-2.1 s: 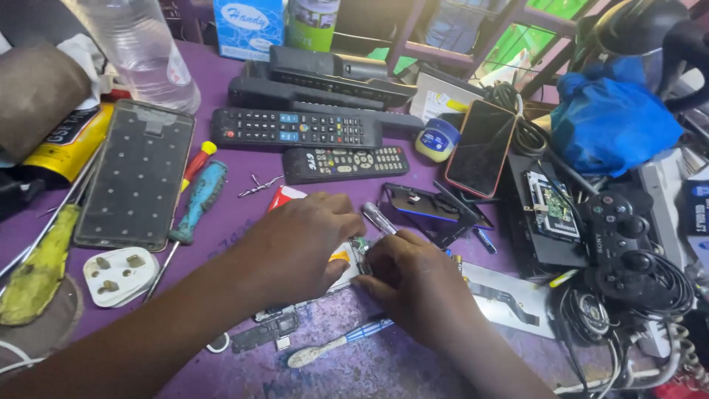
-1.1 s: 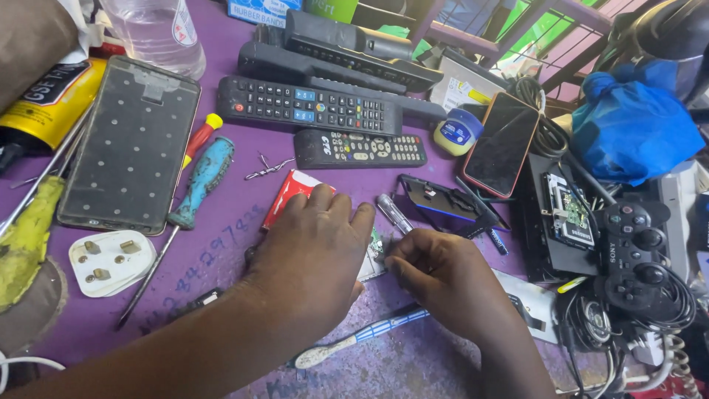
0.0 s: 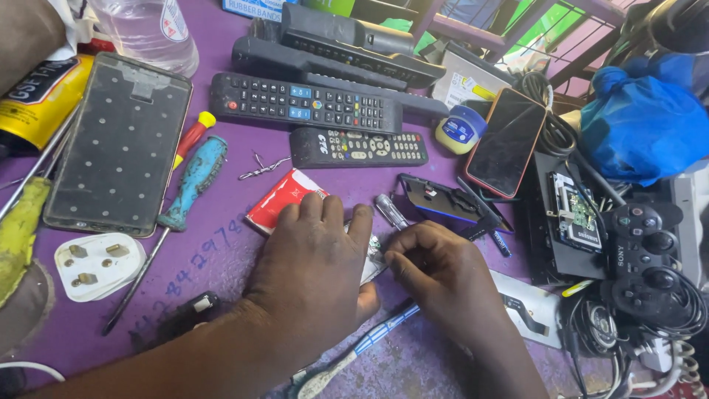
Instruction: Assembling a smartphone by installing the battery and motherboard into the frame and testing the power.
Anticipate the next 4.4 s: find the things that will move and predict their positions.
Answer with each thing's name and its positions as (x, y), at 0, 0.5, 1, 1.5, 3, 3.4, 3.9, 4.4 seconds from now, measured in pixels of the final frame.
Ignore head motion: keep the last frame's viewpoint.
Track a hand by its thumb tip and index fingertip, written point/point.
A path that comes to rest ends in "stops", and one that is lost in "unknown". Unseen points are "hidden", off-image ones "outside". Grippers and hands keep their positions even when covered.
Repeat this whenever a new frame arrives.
black Tecno smartphone with open back: (372, 259) (369, 260) (366, 262) (362, 263) (436, 160) (254, 280) (205, 307) (233, 277)
red and white phone battery: (284, 202) (284, 202) (284, 202) (284, 202) (284, 202) (284, 202) (273, 210) (316, 127)
left hand: (376, 288)/(354, 221) (379, 260)/(375, 258) (384, 271)/(373, 264) (354, 312)/(345, 244) unknown
right hand: (391, 257)/(390, 263) (386, 255)/(389, 262) (393, 256)/(391, 261) (382, 285)/(378, 223) (504, 204)/(517, 201) (365, 302)/(360, 298) (318, 203)/(252, 181) (374, 131)/(345, 116)

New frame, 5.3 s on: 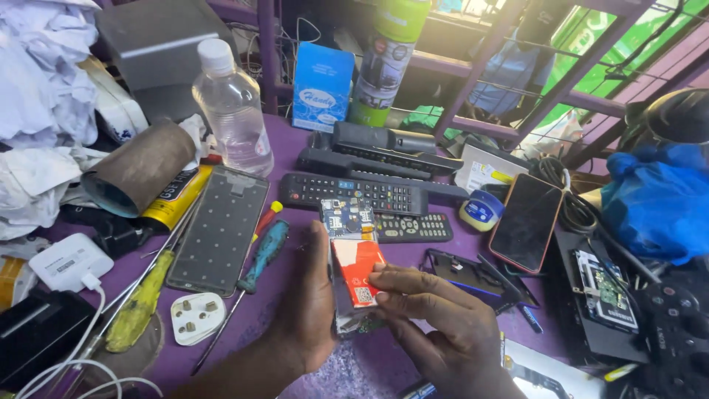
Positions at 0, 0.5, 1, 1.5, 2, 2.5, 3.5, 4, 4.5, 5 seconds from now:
black Tecno smartphone with open back: (350, 260) (360, 267) (364, 272) (373, 273) (369, 267) (379, 277) stops
red and white phone battery: (361, 272) (364, 279) (366, 282) (384, 290) hidden hidden hidden hidden hidden hidden
left hand: (310, 227)/(385, 243) (321, 231)/(393, 237) (328, 236)/(393, 246) (376, 254)/(377, 259) (379, 262)/(374, 245) (392, 278)/(382, 250) (390, 282)/(376, 242) stops
right hand: (383, 315)/(377, 306) (370, 327)/(371, 315) (369, 311)/(369, 300) (395, 289)/(383, 282) (391, 270)/(387, 275) (401, 284)/(402, 294) stops

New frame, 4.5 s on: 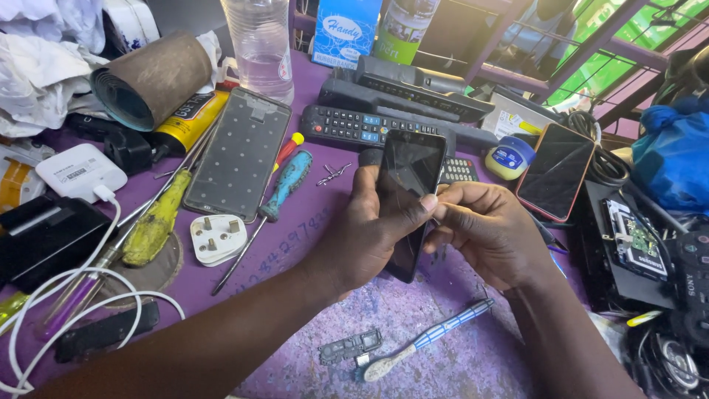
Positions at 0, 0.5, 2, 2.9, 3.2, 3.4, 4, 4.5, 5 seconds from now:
black Tecno smartphone with open back: (410, 202) (409, 202) (407, 202) (401, 188) (395, 174) (398, 169) (389, 163) (378, 146) (383, 151)
red and white phone battery: hidden hidden hidden hidden (406, 216) (403, 204) (394, 201) hidden hidden
left hand: (430, 203)/(408, 169) (429, 202)/(408, 171) (428, 199)/(402, 179) (438, 199)/(398, 168) (415, 175)/(400, 160) (412, 171)/(400, 153) (411, 169)/(398, 143) (412, 158)/(376, 122) (419, 166)/(380, 128)
right hand: (434, 209)/(433, 218) (434, 210)/(432, 219) (432, 208)/(433, 219) (427, 214)/(423, 215) (433, 201)/(422, 195) (433, 202)/(421, 186) (391, 254)/(391, 202) (428, 198)/(420, 188) (431, 192)/(425, 183)

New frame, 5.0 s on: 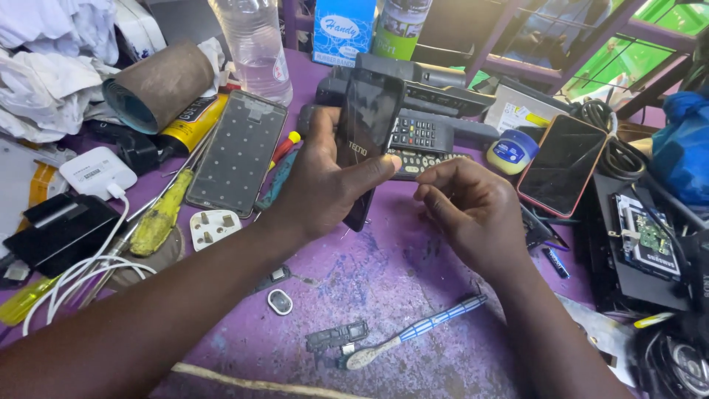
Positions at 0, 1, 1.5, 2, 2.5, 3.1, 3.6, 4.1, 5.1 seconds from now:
black Tecno smartphone with open back: (366, 149) (361, 159) (375, 154) (384, 159) (387, 163) (391, 160) (392, 161) stops
left hand: (399, 163)/(365, 126) (356, 162)/(400, 149) (409, 170)/(372, 139) (411, 195)/(363, 131) (415, 198)/(374, 137) (402, 210)/(381, 144) (395, 215)/(383, 142) stops
right hand: (420, 189)/(414, 179) (400, 213)/(397, 215) (393, 214)/(392, 214) (398, 206)/(400, 220) (404, 216)/(406, 226) (412, 202)/(424, 219) (411, 203)/(423, 222) (414, 208)/(424, 223) (415, 209)/(429, 225)

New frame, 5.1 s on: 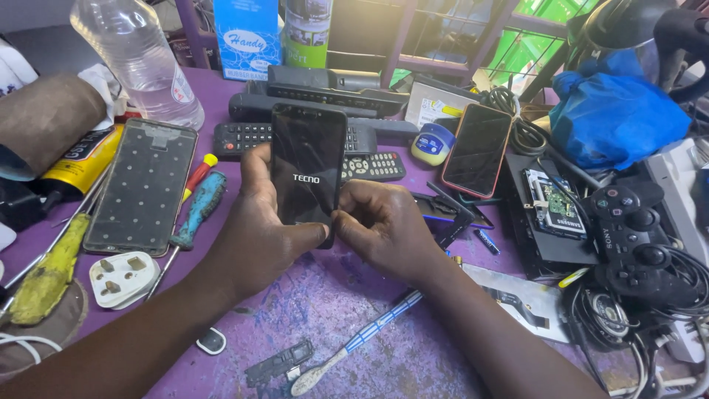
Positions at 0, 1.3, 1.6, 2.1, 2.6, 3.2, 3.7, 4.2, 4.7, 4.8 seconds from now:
left hand: (320, 228)/(295, 154) (318, 229)/(296, 155) (321, 230)/(296, 154) (325, 232)/(294, 149) (329, 232)/(293, 153) (329, 231)/(293, 150) (332, 232)/(291, 148) (330, 232)/(283, 149) (327, 230)/(269, 145) (330, 226)/(272, 146)

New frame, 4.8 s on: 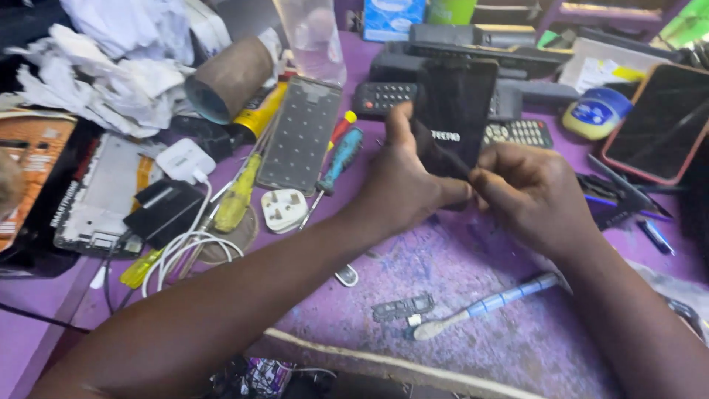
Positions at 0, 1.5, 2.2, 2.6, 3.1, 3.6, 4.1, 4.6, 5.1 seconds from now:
black Tecno smartphone with open back: (452, 127) (450, 131) (443, 135) stops
left hand: (475, 191)/(418, 106) (470, 187)/(429, 109) (461, 186)/(424, 117) (467, 188)/(425, 119) (468, 189)/(426, 121) (463, 189)/(431, 121) (458, 195)/(426, 111) (459, 195)/(425, 113) (462, 196)/(426, 117)
right hand: (471, 173)/(481, 198) (492, 119)/(466, 141) (487, 122)/(464, 147) (487, 123)/(462, 148) (483, 122)/(454, 150) (484, 123)/(453, 152) (490, 121)/(460, 146) (484, 125)/(453, 145) (484, 125)/(452, 144)

